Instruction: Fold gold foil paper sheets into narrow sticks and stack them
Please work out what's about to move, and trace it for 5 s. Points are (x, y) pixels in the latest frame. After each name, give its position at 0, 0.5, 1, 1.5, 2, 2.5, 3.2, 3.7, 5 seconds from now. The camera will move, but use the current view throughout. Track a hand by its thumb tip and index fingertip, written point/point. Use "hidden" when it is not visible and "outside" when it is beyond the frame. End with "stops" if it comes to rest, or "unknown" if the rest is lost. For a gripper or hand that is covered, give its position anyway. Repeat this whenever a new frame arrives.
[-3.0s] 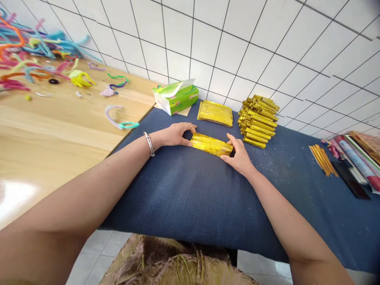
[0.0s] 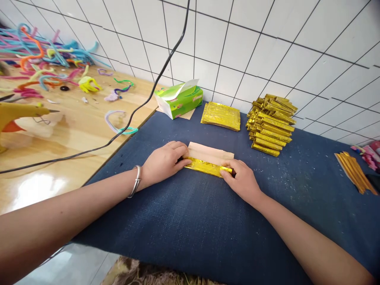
gold foil paper sheet: (210, 160) (211, 163) (200, 174) (194, 174) (186, 176) (185, 175) (182, 177) (178, 187) (177, 186)
left hand: (191, 161)/(188, 158) (188, 172)/(194, 172) (190, 172)/(187, 164) (186, 174)/(189, 167) (182, 174)/(184, 168) (179, 172)/(178, 165) (176, 172)/(177, 161) (176, 178)/(191, 176) (171, 192)/(181, 170)
right hand: (224, 171)/(222, 166) (222, 181)/(218, 171) (220, 182)/(221, 168) (208, 184)/(205, 161) (192, 194)/(188, 180) (192, 195)/(189, 180) (185, 205)/(184, 182) (183, 220)/(178, 204) (188, 201)/(186, 176)

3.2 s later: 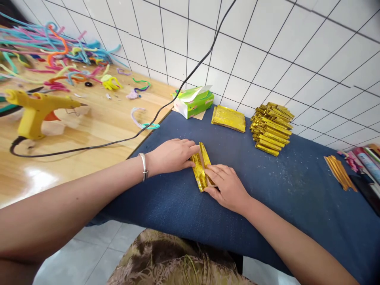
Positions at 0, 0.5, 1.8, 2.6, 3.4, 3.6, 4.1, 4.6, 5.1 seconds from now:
gold foil paper sheet: (202, 167) (199, 175) stops
left hand: (196, 163)/(197, 154) (197, 168)/(208, 167) (193, 179)/(199, 162) (193, 183)/(204, 163) (194, 185)/(205, 166) (193, 188)/(205, 166) (193, 190)/(204, 165) (195, 192)/(203, 171) (193, 193)/(199, 177)
right hand: (206, 189)/(204, 171) (207, 199)/(201, 188) (207, 187)/(204, 167) (205, 187)/(203, 166) (202, 191)/(203, 167) (199, 195)/(202, 166) (196, 194)/(201, 165) stops

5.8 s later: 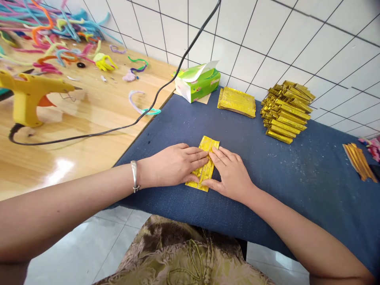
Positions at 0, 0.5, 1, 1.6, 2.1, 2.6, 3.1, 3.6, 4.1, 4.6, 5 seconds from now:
gold foil paper sheet: (203, 163) (204, 163) (201, 159) (215, 155) (218, 154) (214, 153) stops
left hand: (200, 181)/(212, 161) (200, 180)/(212, 161) (199, 167)/(210, 159) (213, 164)/(221, 163) (211, 162)/(221, 160) (206, 160)/(219, 158) (193, 154)/(204, 140) (208, 185)/(215, 153) (207, 183)/(215, 151) (206, 183)/(215, 153) (208, 185)/(216, 156)
right hand: (204, 181)/(210, 154) (224, 152)/(221, 140) (222, 144)/(223, 145) (236, 157)/(239, 160) (242, 152)/(237, 146) (216, 175)/(218, 147) (215, 174)/(217, 148) (217, 173)/(218, 148) (219, 170)/(218, 146) (218, 182)/(216, 156) (226, 171)/(221, 150)

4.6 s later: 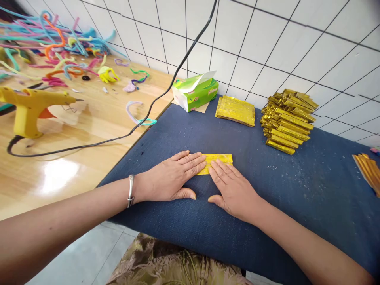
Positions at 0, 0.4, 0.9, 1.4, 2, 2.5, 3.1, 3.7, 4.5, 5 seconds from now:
gold foil paper sheet: (208, 164) (207, 163) (214, 171) (213, 172) (214, 172) (213, 172) (214, 170) (213, 169) (211, 173) (215, 171)
left hand: (196, 199)/(208, 166) (198, 202)/(209, 169) (203, 194)/(216, 179) (204, 188)/(217, 180) (205, 188)/(223, 178) (204, 186)/(221, 177) (204, 190)/(223, 179) (203, 190)/(223, 180) (194, 222)/(216, 199) (213, 209)/(232, 186)
right hand: (210, 198)/(210, 168) (220, 186)/(215, 162) (222, 175)/(217, 159) (221, 178)/(221, 158) (223, 174)/(222, 152) (201, 140)/(201, 127) (203, 134)/(201, 125) (211, 132)/(212, 122) (193, 140)/(192, 126) (193, 140)/(193, 127)

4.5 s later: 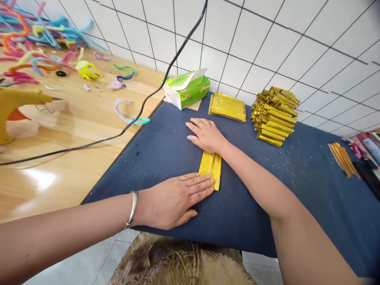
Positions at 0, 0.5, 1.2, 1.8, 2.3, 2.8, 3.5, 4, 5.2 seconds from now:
gold foil paper sheet: (210, 167) (213, 165) (214, 153) (214, 154) (213, 157) (212, 160) (214, 158) (213, 155) (214, 152)
left hand: (198, 214)/(217, 191) (215, 200)/(230, 177) (216, 199)/(230, 170) (215, 207)/(229, 174) unknown
right hand: (189, 137)/(187, 123) (190, 137)/(188, 124) (190, 130)/(187, 118) (198, 127)/(195, 119) unknown

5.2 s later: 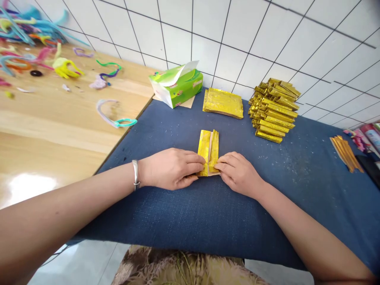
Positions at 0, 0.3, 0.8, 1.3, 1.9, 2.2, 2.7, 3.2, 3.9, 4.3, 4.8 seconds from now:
left hand: (197, 178)/(203, 173) (195, 174)/(199, 171) (199, 169)/(202, 169) (201, 162)/(201, 165) (202, 163)/(198, 166) (202, 164)/(197, 166) (202, 168)/(202, 167) (202, 176)/(202, 175) (204, 164)/(198, 168) stops
right hand: (221, 172)/(213, 169) (220, 172)/(213, 169) (218, 170)/(215, 168) (218, 163)/(218, 167) (219, 163)/(221, 167) (219, 165)/(221, 168) (218, 170)/(218, 168) (220, 173)/(215, 171) (221, 168)/(221, 170) stops

